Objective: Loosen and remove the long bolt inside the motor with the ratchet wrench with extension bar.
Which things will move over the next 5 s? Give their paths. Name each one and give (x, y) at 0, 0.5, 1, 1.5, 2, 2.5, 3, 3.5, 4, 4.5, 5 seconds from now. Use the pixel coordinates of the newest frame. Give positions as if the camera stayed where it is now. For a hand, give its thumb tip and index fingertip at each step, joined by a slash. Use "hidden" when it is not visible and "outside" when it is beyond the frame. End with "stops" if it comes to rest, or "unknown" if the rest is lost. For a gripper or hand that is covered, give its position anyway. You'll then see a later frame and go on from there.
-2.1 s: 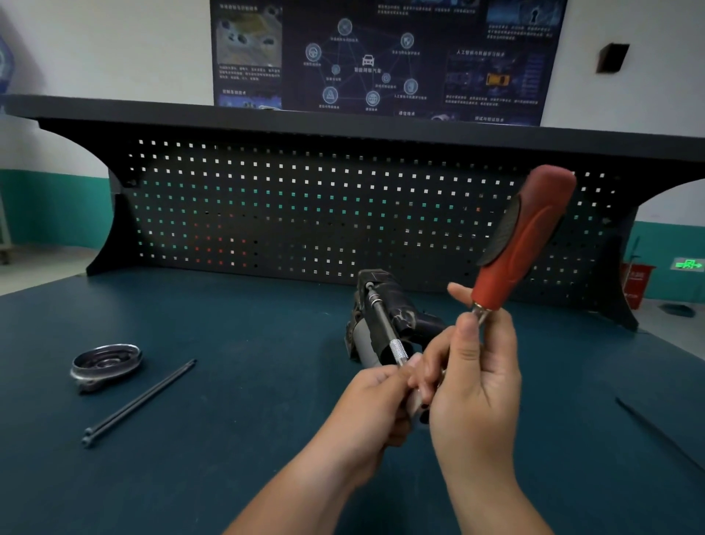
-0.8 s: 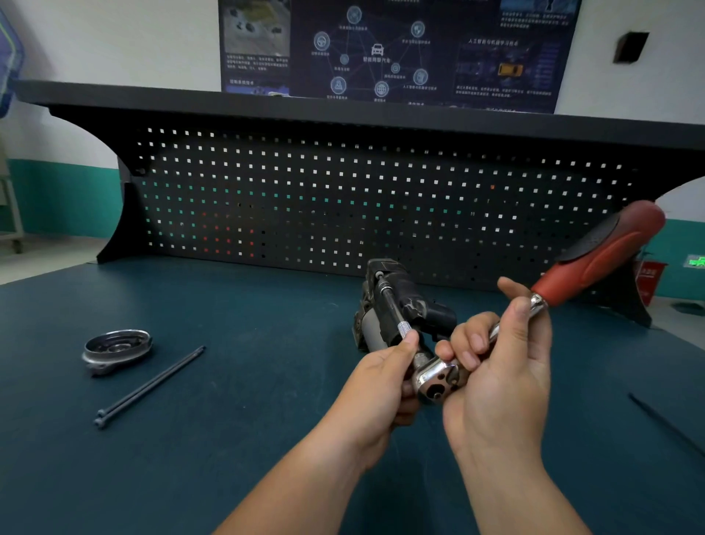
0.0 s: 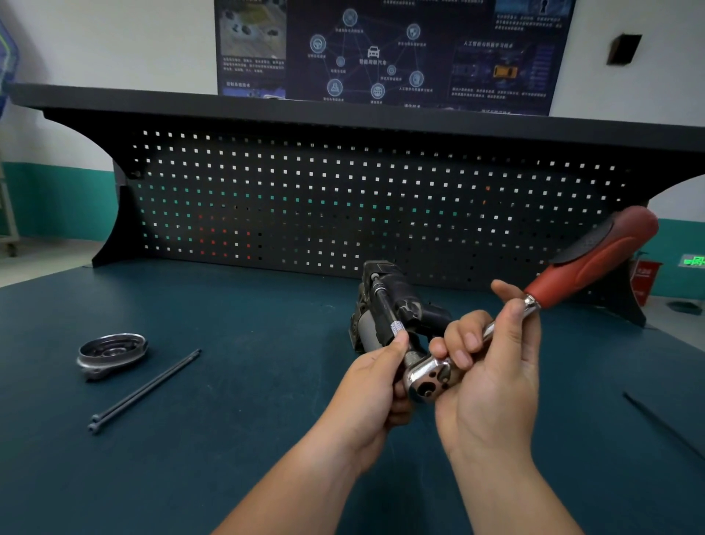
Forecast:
red-handled ratchet wrench with extension bar: (528, 306) (545, 314) (518, 286) (532, 291) (433, 281) (341, 347) (513, 301) (470, 276) (528, 313) (372, 334) (537, 320)
left hand: (409, 329)/(403, 370) (426, 346)/(414, 373) (435, 341)/(421, 387) (431, 338)/(414, 391) (437, 350)/(443, 360) (412, 348)/(433, 346) (421, 343)/(423, 372) (436, 348)/(414, 384) (429, 347)/(411, 385) (434, 348)/(447, 353) (437, 351)/(430, 379)
right hand: (517, 300)/(489, 286) (533, 302)/(508, 295) (497, 290)/(499, 246) (472, 316)/(512, 279) (408, 310)/(432, 246) (357, 363)/(325, 312) (471, 316)/(461, 304) (435, 296)/(437, 261) (482, 314)/(485, 298) (369, 342)/(354, 285) (490, 318)/(497, 299)

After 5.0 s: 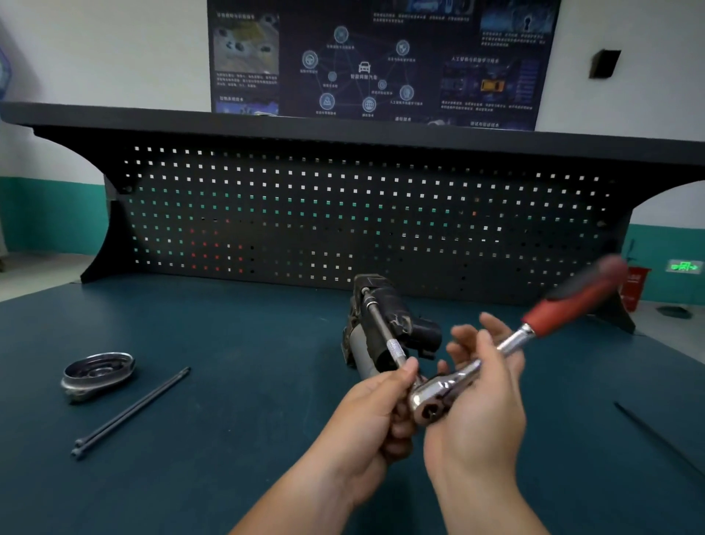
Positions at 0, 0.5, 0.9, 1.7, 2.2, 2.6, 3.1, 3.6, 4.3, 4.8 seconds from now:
red-handled ratchet wrench with extension bar: (522, 334) (367, 345) (518, 333) (476, 305) (434, 300) (350, 339) (498, 317) (363, 340) (424, 306) (500, 314)
left hand: (425, 367)/(419, 396) (429, 370)/(437, 370) (425, 370)/(415, 393) (420, 366)/(399, 397) (418, 364)/(395, 401) (413, 362)/(432, 362) (409, 366)/(409, 383) (411, 371)/(408, 382) (422, 369)/(391, 408) (419, 361)/(405, 393)
right hand: (477, 332)/(482, 314) (352, 358)/(332, 326) (468, 331)/(472, 321) (463, 321)/(439, 276) (422, 323)/(411, 287) (351, 356)/(343, 306) (477, 324)/(454, 306) (370, 354)/(353, 307) (417, 322)/(406, 277) (481, 320)/(462, 296)

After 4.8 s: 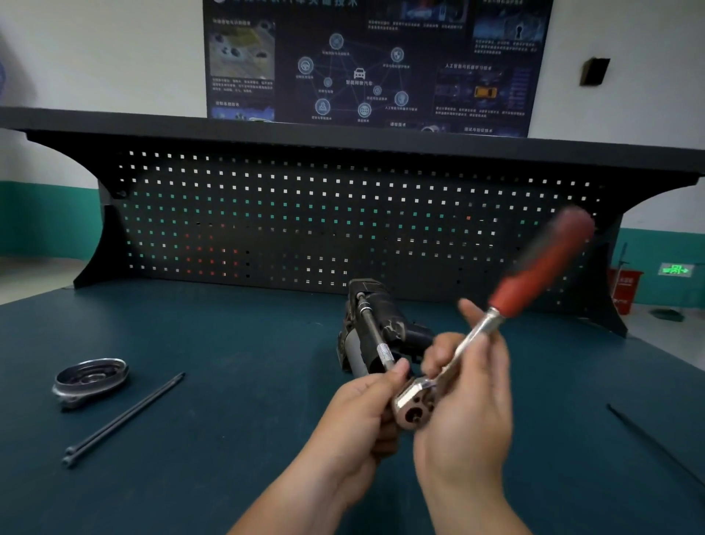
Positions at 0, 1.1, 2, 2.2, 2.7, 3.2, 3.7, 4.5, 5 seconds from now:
red-handled ratchet wrench with extension bar: (491, 319) (509, 321) (425, 308) (349, 362) (488, 312) (490, 319) (366, 350) (378, 347) (436, 313)
left hand: (413, 365)/(399, 397) (417, 371)/(394, 412) (418, 368)/(389, 411) (400, 383)/(407, 401) (417, 365)/(393, 422) (415, 369)/(392, 405) (416, 378)/(414, 379) (422, 380)/(410, 379) (433, 387)/(397, 417)
right hand: (474, 325)/(454, 301) (503, 322)/(480, 300) (407, 320)/(391, 295) (344, 376)/(324, 326) (483, 318)/(460, 287) (478, 317)/(453, 308) (360, 358)/(351, 313) (370, 352)/(365, 303) (417, 323)/(406, 295)

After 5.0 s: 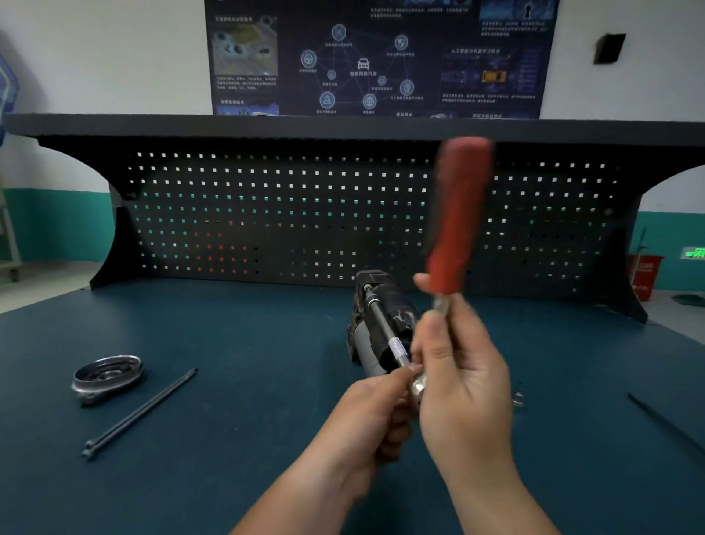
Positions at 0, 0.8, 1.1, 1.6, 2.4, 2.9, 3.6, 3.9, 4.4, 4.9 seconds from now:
red-handled ratchet wrench with extension bar: (443, 301) (388, 334) (478, 310) (366, 346) (334, 368) (512, 302) (511, 302) (349, 363) (489, 300) (495, 310)
left hand: (442, 376)/(406, 407) (424, 372)/(419, 382) (432, 368)/(412, 398) (417, 381)/(417, 378) (385, 361)/(410, 381) (424, 360)/(396, 410) (429, 367)/(402, 410) (383, 353)/(406, 388) (427, 367)/(417, 400) (425, 364)/(415, 386)
right hand: (423, 311)/(410, 283) (375, 342)/(370, 287) (466, 304)/(441, 290) (357, 351)/(356, 291) (327, 376)/(311, 342) (506, 299)/(482, 275) (513, 299)/(482, 276) (339, 366)/(327, 318) (487, 295)/(455, 281) (487, 304)/(453, 298)

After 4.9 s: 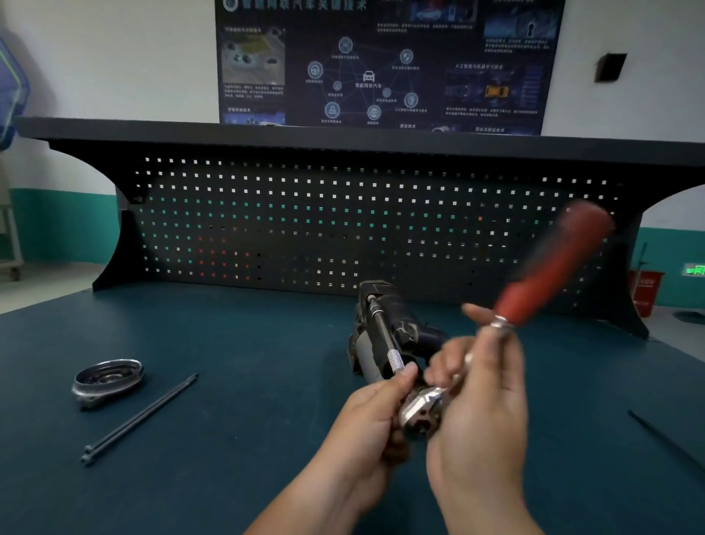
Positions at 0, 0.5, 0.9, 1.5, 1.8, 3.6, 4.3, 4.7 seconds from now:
red-handled ratchet wrench with extension bar: (500, 325) (357, 377) (526, 328) (508, 329) (428, 339) (376, 366) (443, 319) (380, 361)
left hand: (429, 377)/(418, 399) (398, 375)/(407, 402) (433, 379)/(410, 418) (431, 373)/(417, 410) (436, 384)/(410, 414) (418, 383)/(415, 403) (426, 380)/(407, 426) (428, 382)/(435, 392)
right hand: (493, 319)/(460, 313) (343, 380)/(332, 338) (519, 320)/(492, 303) (502, 320)/(471, 310) (412, 338)/(397, 304) (357, 371)/(355, 351) (414, 328)/(407, 303) (361, 366)/(364, 306)

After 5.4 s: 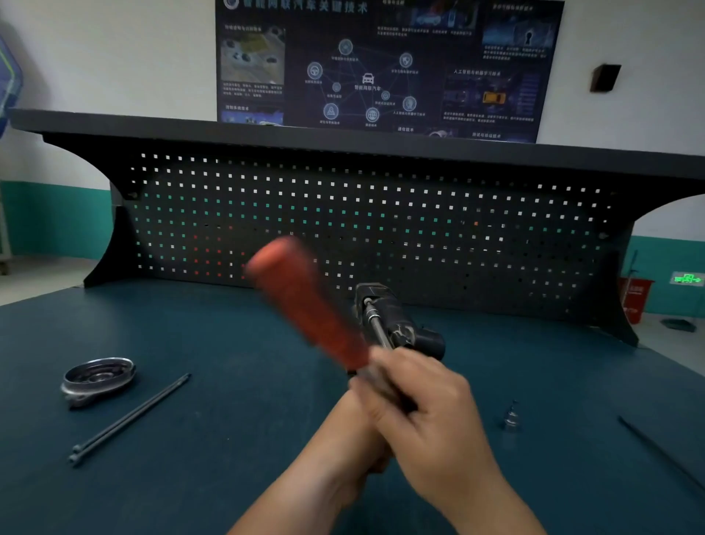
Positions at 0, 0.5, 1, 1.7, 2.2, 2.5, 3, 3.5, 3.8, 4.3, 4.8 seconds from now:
red-handled ratchet wrench with extension bar: (368, 373) (526, 335) (467, 331) (469, 328) (358, 370) (535, 364) (398, 353) (399, 354) (525, 347) (387, 360) (388, 363)
left hand: (420, 394)/(428, 408) (427, 381)/(405, 424) (435, 394)/(417, 422) (426, 390)/(408, 417) (426, 383)/(437, 398) (423, 374)/(414, 422) (423, 388)/(420, 415) (429, 395)/(425, 420) (428, 382)/(411, 424) (429, 394)/(435, 409) (422, 393)/(425, 407)
right hand: (353, 374)/(340, 353) (500, 324)/(476, 337) (435, 323)/(413, 328) (444, 321)/(420, 321) (344, 371)/(332, 353) (509, 342)/(491, 349) (374, 357)/(352, 349) (376, 359)/(361, 348) (499, 332)/(477, 342) (364, 366)/(349, 347) (372, 364)/(354, 357)

